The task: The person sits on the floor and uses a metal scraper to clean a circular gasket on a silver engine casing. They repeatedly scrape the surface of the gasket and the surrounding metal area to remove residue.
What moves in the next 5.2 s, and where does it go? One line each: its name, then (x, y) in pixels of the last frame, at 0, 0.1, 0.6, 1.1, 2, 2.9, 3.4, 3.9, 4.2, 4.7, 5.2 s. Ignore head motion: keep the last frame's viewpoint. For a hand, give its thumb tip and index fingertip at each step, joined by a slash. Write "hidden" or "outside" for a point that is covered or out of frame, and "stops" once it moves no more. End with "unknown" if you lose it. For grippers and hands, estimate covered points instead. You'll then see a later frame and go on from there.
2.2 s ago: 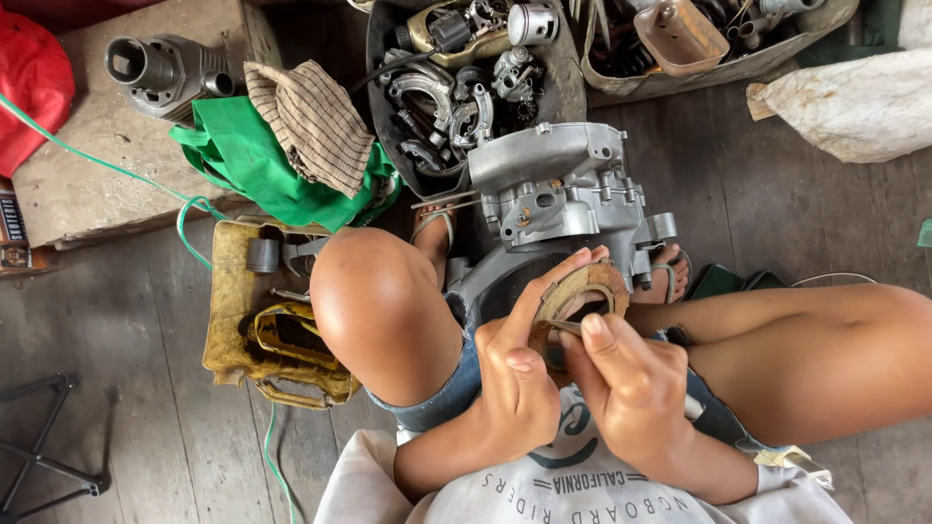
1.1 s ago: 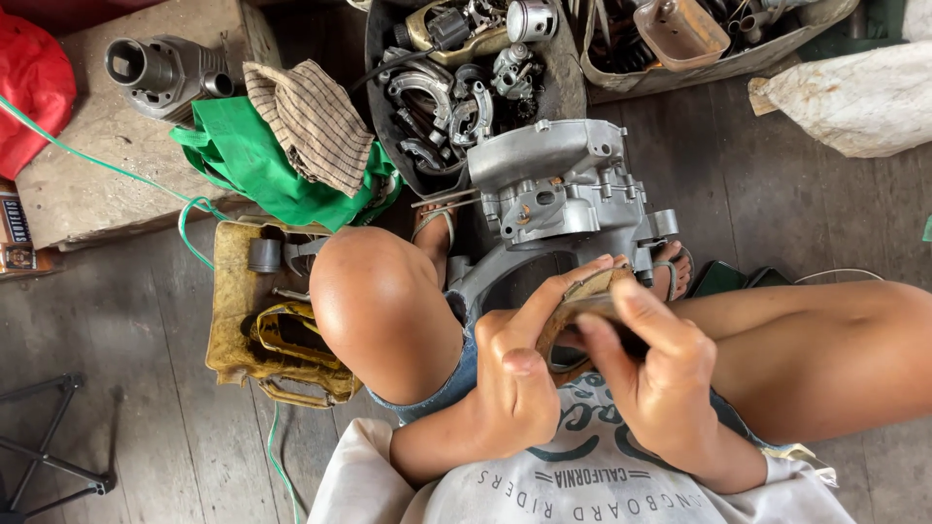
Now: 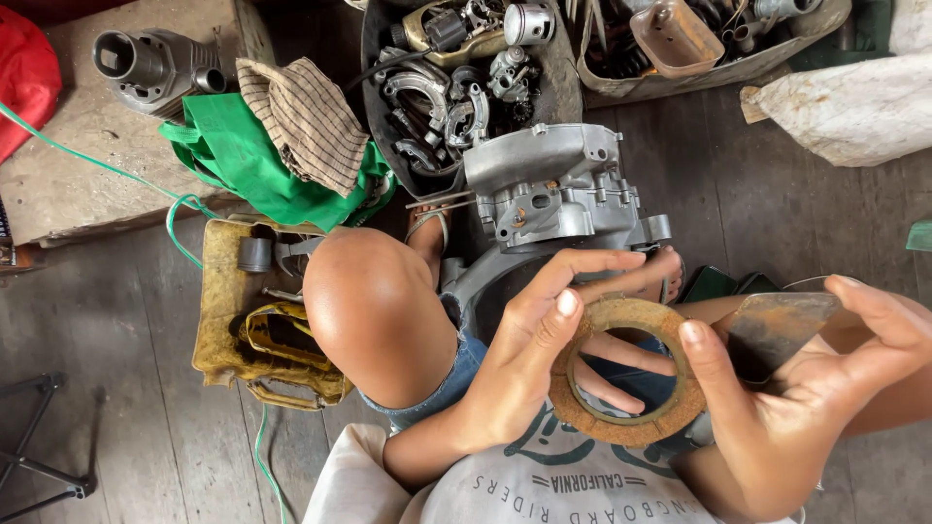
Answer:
brown circular gasket ring: (629, 370) (633, 367) (619, 308) (632, 312) (592, 299) (576, 282) (570, 267) (565, 255) (575, 247) (588, 257) (662, 231)
metal scraper with silver handle: (772, 332) (785, 325) (799, 299) (700, 308) (652, 283) (640, 260) (619, 249) (615, 232) (619, 228) (632, 237) (745, 211)
left hand: (572, 294)/(642, 271) (582, 300)/(639, 263) (585, 313)/(622, 266) (606, 337)/(635, 267) (569, 324)/(594, 254) (568, 280)/(582, 225) (559, 270)/(572, 217) (551, 261)/(565, 209) (566, 249)/(578, 194) (576, 252)/(602, 197) (646, 238)/(682, 145)
right hand: (705, 318)/(836, 294) (721, 310)/(851, 291) (773, 288)/(846, 280) (669, 304)/(729, 286) (625, 285)/(679, 254) (613, 257)/(663, 228) (594, 253)/(634, 225) (592, 235)/(629, 211) (593, 239)/(632, 201) (606, 243)/(651, 204) (687, 212)/(761, 147)

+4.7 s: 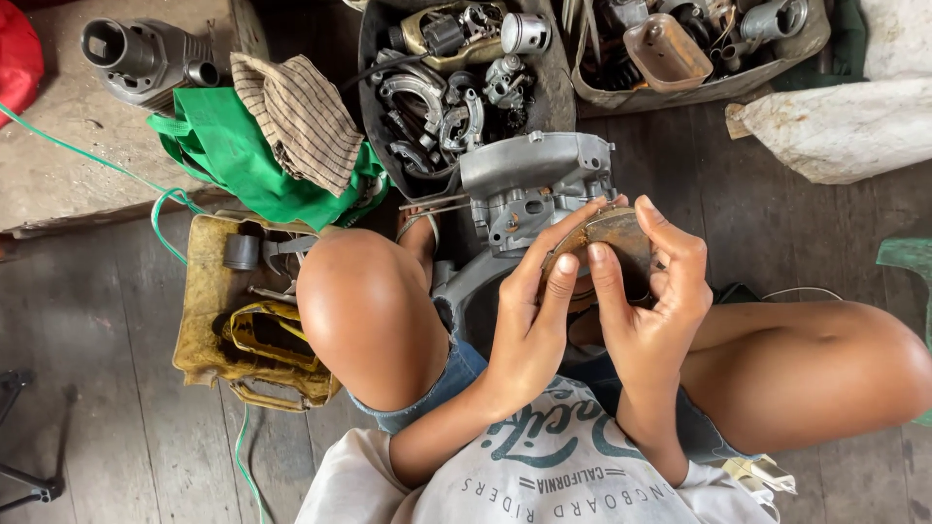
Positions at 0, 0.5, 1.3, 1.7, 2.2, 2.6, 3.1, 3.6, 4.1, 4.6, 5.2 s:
brown circular gasket ring: (585, 262) (661, 237) (609, 174) (594, 198) (576, 220) (572, 232) (561, 254) (566, 252) (578, 262) (563, 206) (585, 242)
metal scraper with silver handle: (626, 245) (736, 222) (686, 165) (664, 182) (635, 191) (616, 203) (617, 208) (627, 204) (647, 211) (707, 188) (673, 199)
left hand: (574, 257)/(599, 205) (646, 243)/(680, 156) (596, 173)/(628, 122) (589, 196)/(607, 150) (579, 202)/(589, 174) (576, 211)/(588, 184) (569, 223)/(583, 198) (586, 212)/(599, 182) (586, 254)/(604, 203) (544, 185)/(571, 135) (585, 215)/(603, 198)
right hand: (601, 249)/(645, 213) (680, 221)/(752, 161) (646, 169)/(656, 111) (627, 195)/(623, 126) (611, 209)/(598, 144) (598, 220)/(577, 160) (579, 229)/(555, 172) (590, 215)/(569, 167) (600, 219)/(582, 184) (652, 231)/(643, 140) (640, 211)/(619, 151)

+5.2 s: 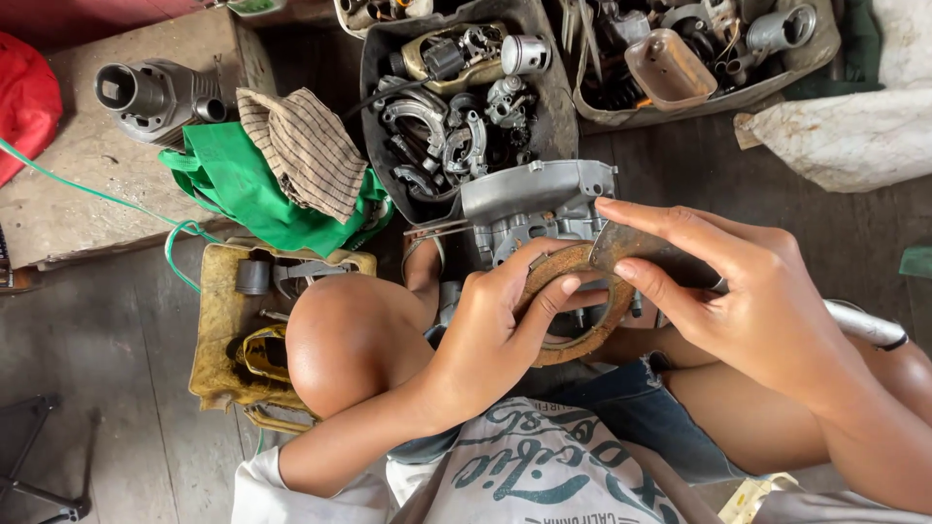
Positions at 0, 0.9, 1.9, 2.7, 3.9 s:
metal scraper with silver handle: (663, 259) (643, 267) (623, 270) (605, 282) (652, 251)
left hand: (572, 278)/(591, 256) (577, 294)/(576, 269) (574, 301)/(566, 281) (569, 307)/(554, 298) (556, 273)/(592, 258)
right hand: (629, 269)/(606, 209) (615, 286)/(629, 267) (596, 283)/(601, 273) (586, 296)/(586, 276) (637, 264)/(648, 263)

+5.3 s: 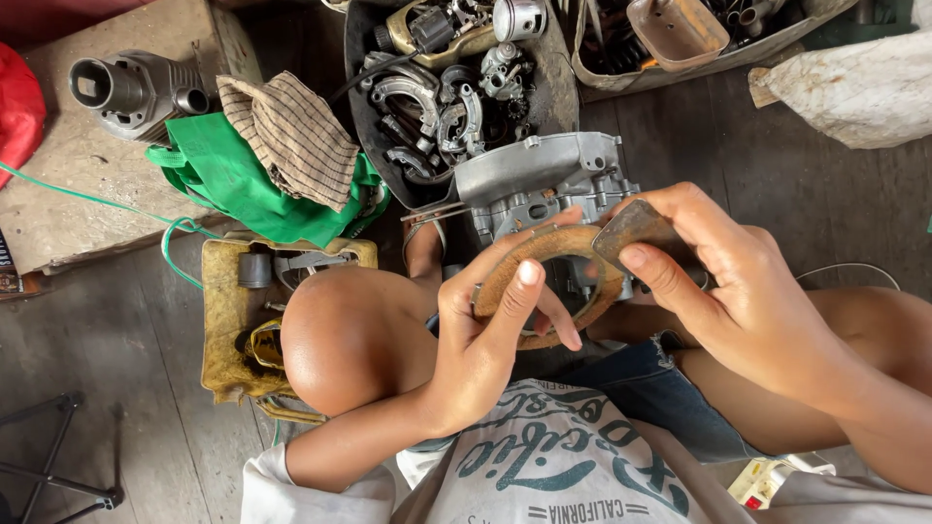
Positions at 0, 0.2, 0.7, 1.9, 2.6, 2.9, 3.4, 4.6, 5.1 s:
brown circular gasket ring: (550, 285) (554, 285) (552, 289) (549, 289) (542, 304) (541, 289) (542, 282) (551, 293) (547, 292)
metal scraper with silver handle: (648, 236) (648, 239) (649, 254) (633, 247) (631, 253) (642, 239) (642, 235) (627, 239) (611, 244)
left hand: (534, 266)/(574, 225) (544, 277)/(577, 214) (550, 277)/(578, 233) (563, 289)/(580, 254) (551, 282)/(575, 265) (544, 267)/(571, 241) (514, 263)/(552, 217) (543, 283)/(572, 235) (544, 283)/(569, 238)
right hand: (633, 258)/(621, 233) (632, 261)/(670, 269) (630, 270)/(651, 272) (616, 270)/(654, 269) (609, 279)/(638, 281) (624, 258)/(638, 264) (621, 246)/(639, 251) (608, 260)/(614, 251) (592, 265)/(596, 250)

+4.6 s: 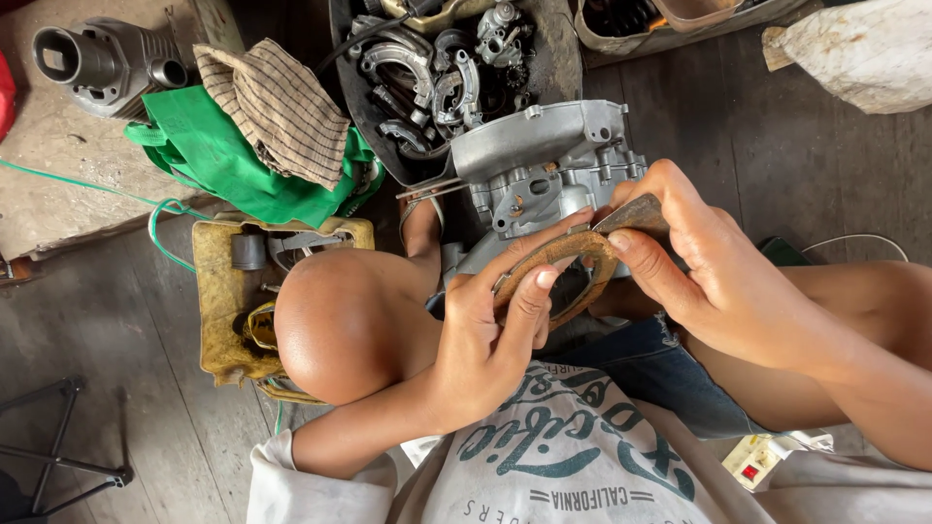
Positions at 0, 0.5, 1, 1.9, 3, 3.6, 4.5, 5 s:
brown circular gasket ring: (556, 279) (552, 278) (549, 286) (549, 290) (534, 274) (552, 277) (543, 259) (554, 258)
metal scraper with silver handle: (638, 218) (619, 222) (608, 229) (609, 256) (622, 231) (622, 236) (632, 226) (625, 227)
left hand: (548, 269)/(579, 215) (549, 268)/(575, 219) (548, 263)/(573, 229) (537, 250)/(581, 224) (511, 260)/(557, 211) (542, 279)/(572, 228) (509, 250)/(543, 210) (533, 265)/(552, 222)
right hand: (617, 241)/(623, 231) (599, 246)/(603, 229) (595, 255)/(611, 239) (579, 268)/(637, 256) (604, 254)/(606, 247) (601, 259)/(609, 248) (603, 244)/(591, 219) (596, 244)/(600, 228)

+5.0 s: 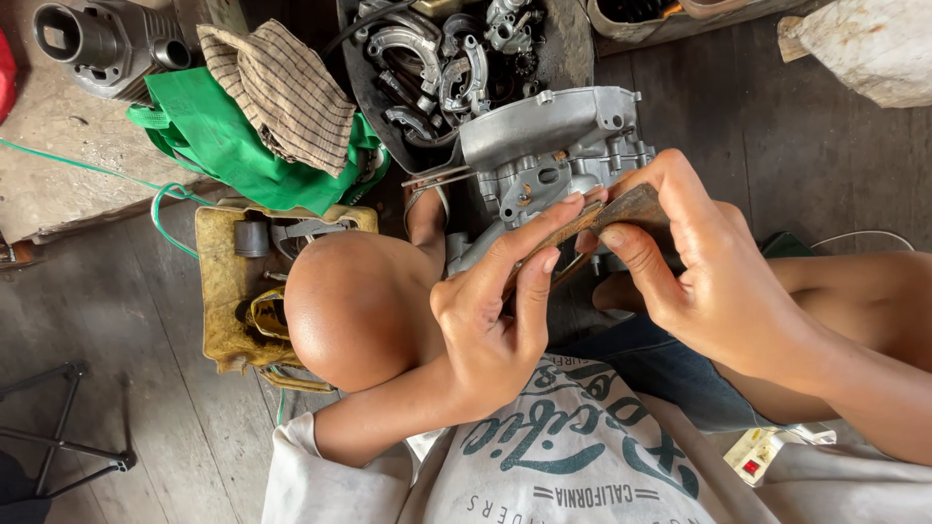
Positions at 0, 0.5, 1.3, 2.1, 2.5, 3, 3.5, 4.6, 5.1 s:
brown circular gasket ring: (565, 242) (559, 250) (562, 246) (566, 231) (577, 231) (570, 238) (533, 245) (557, 247) (554, 253)
metal scraper with silver handle: (638, 213) (632, 212) (621, 211) (609, 204) (622, 217) (638, 269) (676, 213) (659, 213) (661, 218)
left hand: (543, 249)/(564, 205) (543, 247)/(567, 206) (547, 244)/(565, 206) (545, 239)/(564, 197) (561, 242)/(577, 203) (550, 236)/(578, 194) (484, 213)/(525, 180) (533, 230)/(582, 189) (532, 234)/(573, 183)
right hand: (607, 229)/(611, 213) (604, 234)/(621, 212) (602, 234)/(622, 200) (595, 229)/(615, 192) (586, 235)/(614, 200) (560, 274)/(616, 265) (661, 229)/(662, 223) (626, 234)/(605, 226) (632, 232)/(603, 221)

